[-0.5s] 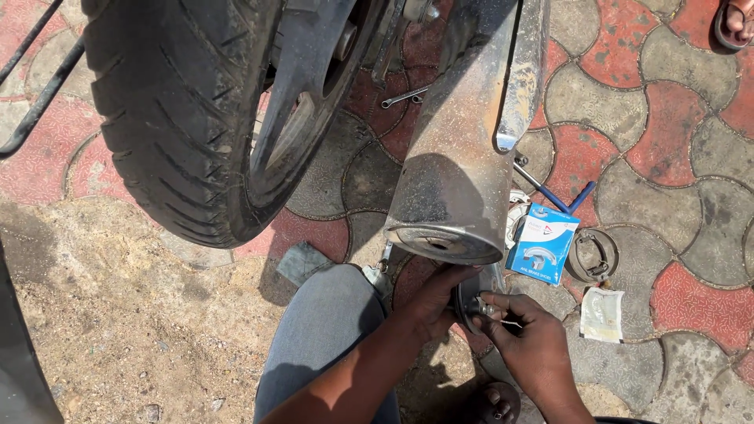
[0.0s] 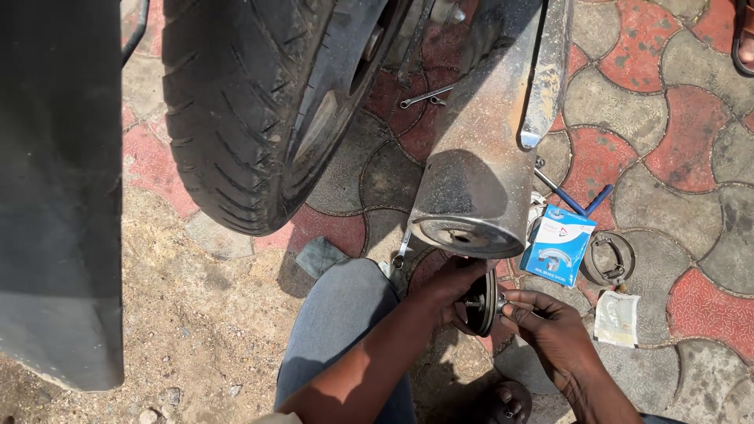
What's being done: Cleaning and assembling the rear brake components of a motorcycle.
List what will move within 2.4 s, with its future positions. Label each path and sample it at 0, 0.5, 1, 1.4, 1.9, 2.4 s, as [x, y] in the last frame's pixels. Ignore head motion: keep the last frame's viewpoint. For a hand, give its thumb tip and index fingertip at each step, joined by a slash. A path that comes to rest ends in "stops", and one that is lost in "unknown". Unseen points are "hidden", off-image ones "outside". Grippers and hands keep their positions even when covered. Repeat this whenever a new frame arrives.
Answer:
round metal brake backing plate: [484, 302] [472, 295] [471, 295] [466, 296] [478, 276] [454, 264]
left hand: [486, 248]/[483, 262] [478, 242]/[475, 276] [472, 242]/[475, 282] [473, 255]/[481, 280] [465, 269]/[478, 274] [444, 256]/[445, 255]
right hand: [498, 310]/[496, 299] [502, 296]/[499, 288] [496, 297]/[495, 288] [472, 306]/[476, 293] [469, 304]/[473, 288] [491, 194]/[490, 195]

